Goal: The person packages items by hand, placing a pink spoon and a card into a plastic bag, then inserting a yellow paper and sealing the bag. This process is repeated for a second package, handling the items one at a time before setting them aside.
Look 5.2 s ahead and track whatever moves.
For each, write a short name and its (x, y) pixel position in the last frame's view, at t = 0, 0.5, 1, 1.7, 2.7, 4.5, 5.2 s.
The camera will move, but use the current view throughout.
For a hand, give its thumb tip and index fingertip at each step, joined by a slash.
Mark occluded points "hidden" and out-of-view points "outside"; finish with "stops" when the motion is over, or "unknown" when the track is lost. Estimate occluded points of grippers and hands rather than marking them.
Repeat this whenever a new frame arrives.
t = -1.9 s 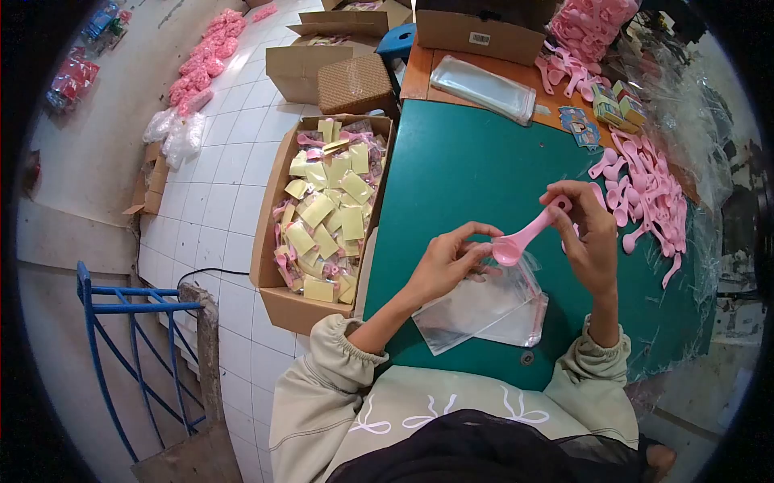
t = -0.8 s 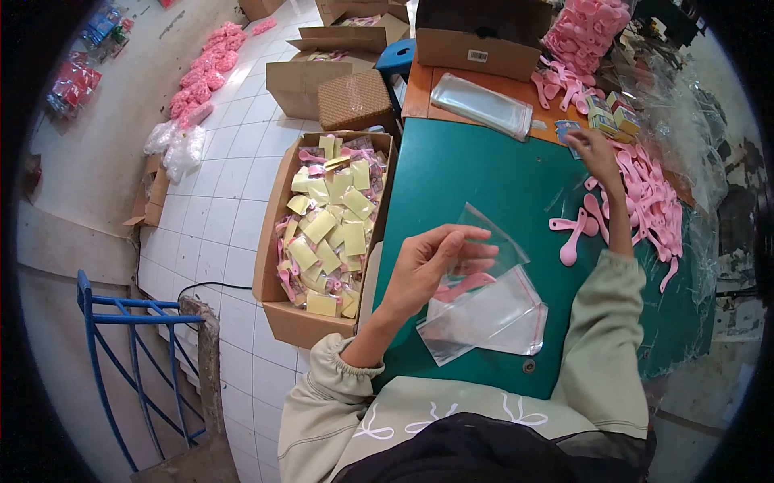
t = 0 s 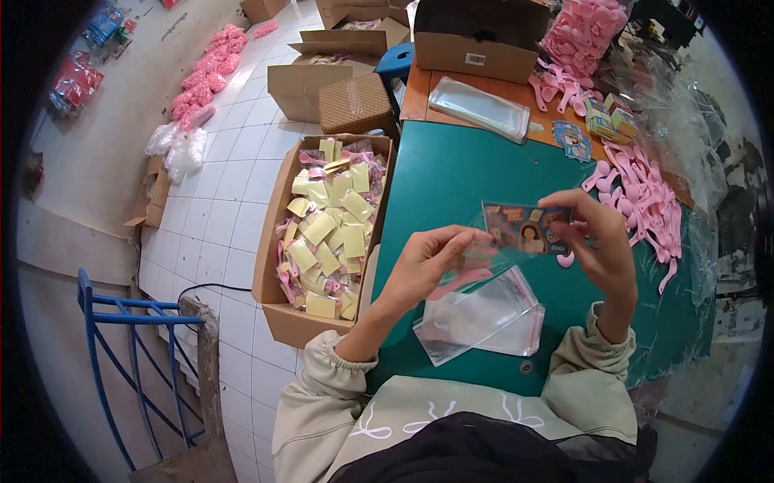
pink plastic spoon: (460, 283) (455, 293) (459, 286) (461, 307) (467, 282) (454, 267) (464, 274)
clear plastic bag: (476, 261) (483, 267) (488, 262) (478, 292) (484, 271) (441, 245) (446, 246)
picture card with yellow back: (526, 228) (529, 241) (523, 249) (488, 280) (474, 264) (438, 232) (442, 241)
left hand: (470, 234)/(488, 238) (468, 248)/(483, 254) (470, 249)/(480, 251) (482, 271)/(487, 228) (432, 291)/(432, 251) (432, 288)/(449, 272) (431, 294)/(431, 282)
right hand: (556, 222)/(549, 202) (556, 225)/(549, 207) (556, 238)/(546, 218) (488, 276)/(504, 260) (497, 273)/(503, 266) (653, 235)/(657, 227) (470, 285)/(476, 274)

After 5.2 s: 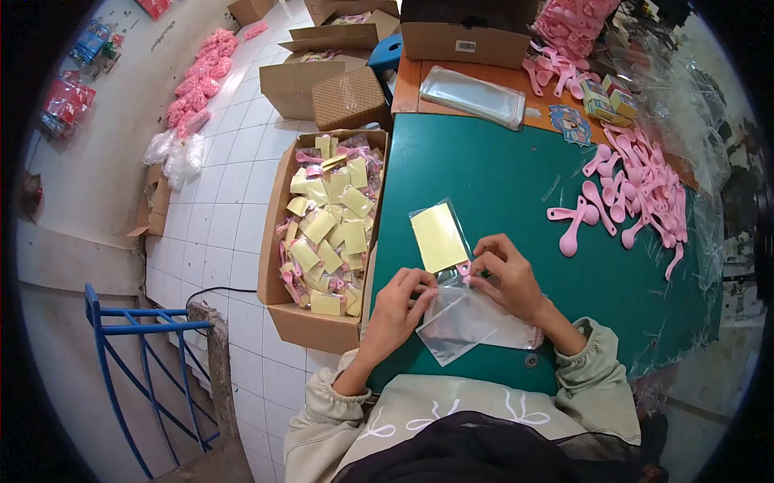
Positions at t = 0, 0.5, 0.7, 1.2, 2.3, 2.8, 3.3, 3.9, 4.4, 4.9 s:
pink plastic spoon: (567, 214) (567, 214) (567, 214) (567, 214) (567, 214) (570, 222) (563, 217) (539, 229) (502, 255) (446, 274)
clear plastic bag: hidden hidden hidden (467, 319) (491, 307) (481, 305) (476, 298) (479, 295) (482, 281) (457, 269)
left hand: (430, 291)/(430, 279) (428, 280)/(423, 277) (429, 280)/(421, 274) (431, 283)/(424, 253) (500, 283)/(506, 260) (487, 274)/(489, 264) (490, 256)/(485, 253) (488, 254)/(488, 238) (483, 250)/(492, 252) (458, 226)/(480, 238)
right hand: (470, 280)/(476, 269) (466, 264)/(469, 264) (466, 259)/(475, 257) (466, 261)/(466, 245) (592, 211)/(598, 196) (576, 226)/(579, 215) (577, 196)/(569, 194) (559, 206)/(572, 190) (525, 226)/(538, 212) (499, 273)/(481, 229)

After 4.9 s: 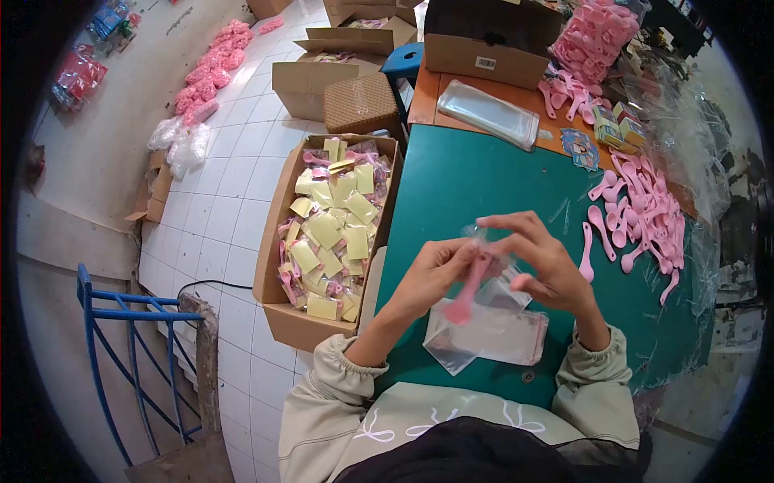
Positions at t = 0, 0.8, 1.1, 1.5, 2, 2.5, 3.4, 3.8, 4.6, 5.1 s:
pink plastic spoon: (468, 290) (434, 279) (438, 287) (437, 309) (460, 309) (481, 275) (474, 266) (471, 263) (479, 271) (483, 276)
clear plastic bag: (469, 284) (457, 256) (460, 265) (470, 286) (478, 299) (494, 260) (464, 232) (459, 239) (463, 248) (465, 251)
picture card with yellow back: (579, 147) (575, 141) (520, 239) (500, 277) (484, 293) (475, 255) (463, 215) (459, 224) (462, 235) (465, 243)
left hand: (473, 243)/(491, 255) (438, 232)/(461, 235) (453, 245)/(471, 248) (467, 272)/(478, 272) (461, 299)/(460, 250) (437, 271)/(430, 227) (447, 282)/(435, 239) (443, 276)/(431, 236) (443, 290)/(459, 279) (452, 293)/(448, 285)
right hand: (514, 291)/(496, 247) (587, 154)/(585, 145) (544, 216)/(526, 201) (510, 266)/(509, 247) (496, 288)/(500, 278) (506, 253)/(513, 251) (456, 297)/(462, 284) (467, 317)/(474, 307) (482, 288)/(487, 275) (489, 284)/(492, 282)

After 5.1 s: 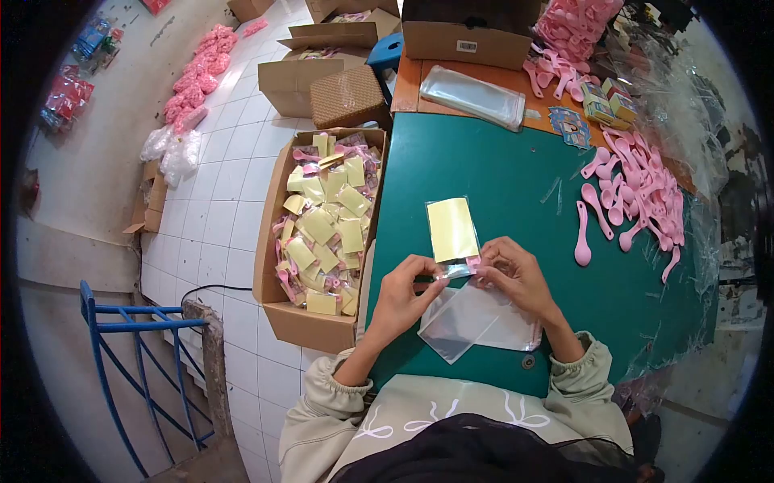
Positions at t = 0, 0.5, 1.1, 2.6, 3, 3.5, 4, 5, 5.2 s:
pink plastic spoon: (474, 261) (472, 263) (464, 269) (344, 219) stops
pink plastic spoon: (582, 235) (582, 235) (582, 235) (543, 269) (542, 268) (540, 260) (533, 226) (464, 272) (461, 273)
clear plastic bag: (453, 237) (453, 236) (448, 239) (351, 217) stops
clear plastic bag: hidden hidden (468, 315) (486, 307) (485, 304) (477, 296) (495, 283) (479, 242) (477, 241)
picture card with yellow back: (452, 228) (450, 228) (447, 232) (354, 215) stops
left hand: (443, 281)/(439, 273) (441, 273)/(432, 267) (431, 276)/(426, 244) (498, 274)/(496, 264) (498, 272)/(494, 261) (485, 256)/(479, 252) (490, 253)/(480, 234) (463, 223)/(485, 237) (460, 223)/(480, 235)
right hand: (481, 269)/(483, 267) (481, 257)/(489, 256) (485, 260)/(483, 234) (551, 235)/(553, 228) (553, 239)/(558, 231) (551, 230)/(555, 224) (560, 198)/(569, 186) (541, 183)/(525, 183) (576, 133)/(587, 127)

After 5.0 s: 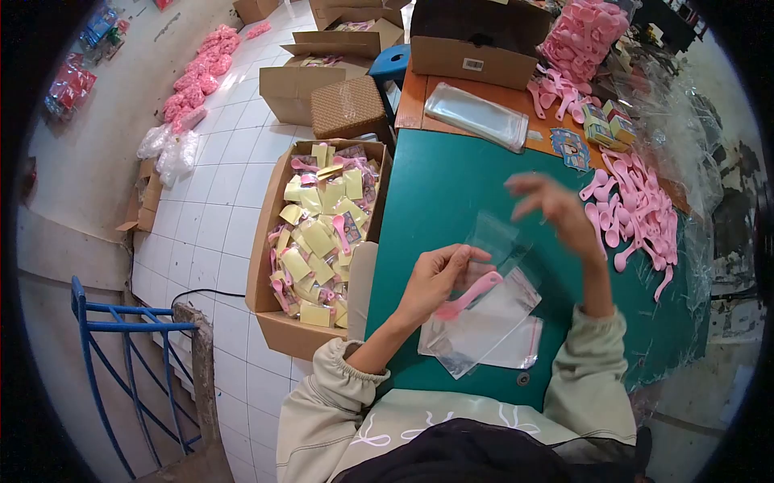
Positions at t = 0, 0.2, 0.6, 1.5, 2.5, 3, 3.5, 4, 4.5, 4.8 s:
pink plastic spoon: (468, 296) (466, 296) (462, 295) (478, 315) (500, 273) (494, 268) (489, 265) stops
clear plastic bag: (481, 266) (480, 265) (479, 265) (492, 305) (511, 262) (477, 219) (479, 220) (474, 244) stops
picture card with yellow back: (570, 147) (569, 143) (548, 188) (504, 299) (499, 258) (480, 199) (481, 204) (473, 227) stops
left hand: (467, 246)/(486, 259) (463, 246)/(481, 257) (466, 246)/(483, 256) (493, 292)/(496, 254) (463, 280)/(449, 224) (454, 263)/(443, 229) (460, 271)/(453, 229) (461, 263)/(469, 239) (460, 269)/(471, 259) (457, 279)/(464, 266)
right hand: (544, 210)/(528, 208) (576, 154)/(586, 149) (572, 190)/(567, 166) (503, 301)/(509, 279) (525, 253)/(530, 244) (483, 268)/(483, 244) (469, 276)/(474, 266) (544, 311)/(545, 300) (506, 274)/(508, 245) (491, 274)/(497, 266)

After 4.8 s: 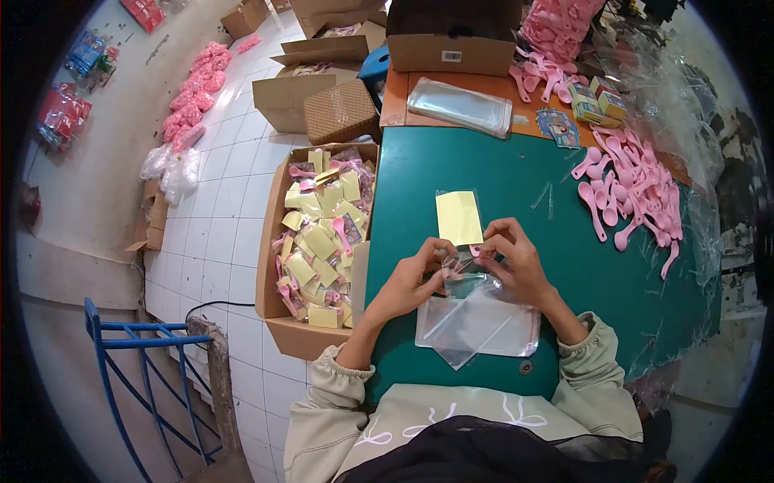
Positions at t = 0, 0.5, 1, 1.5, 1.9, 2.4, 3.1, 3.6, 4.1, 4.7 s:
pink plastic spoon: (593, 209) (593, 209) (593, 209) (593, 209) (594, 206) (548, 228) (526, 237) (502, 251) (450, 269) (450, 271)
clear plastic bag: (462, 233) (460, 224) (456, 226) (313, 232) (314, 243) stops
clear plastic bag: (473, 319) (473, 319) (473, 319) (473, 319) (487, 310) (479, 289) (476, 303) (480, 275) (466, 241) (472, 248)
picture card with yellow back: (460, 217) (458, 220) (455, 223) (312, 230) (314, 242) stops
left hand: (447, 269)/(453, 255) (451, 262)/(445, 257) (449, 262)/(442, 243) (314, 268)/(296, 238) (492, 278)/(484, 267) (490, 265)/(481, 255) (494, 274)/(492, 250) (481, 254)/(492, 259) (449, 225)/(473, 233) (453, 230)/(472, 233)
right hand: (481, 262)/(486, 253) (484, 248)/(486, 248) (481, 247)/(480, 230) (594, 218)/(602, 210) (605, 222)/(609, 215) (566, 206)/(572, 190) (550, 210)/(558, 194) (525, 230)/(535, 213) (556, 145)/(555, 145) (576, 134)/(579, 126)

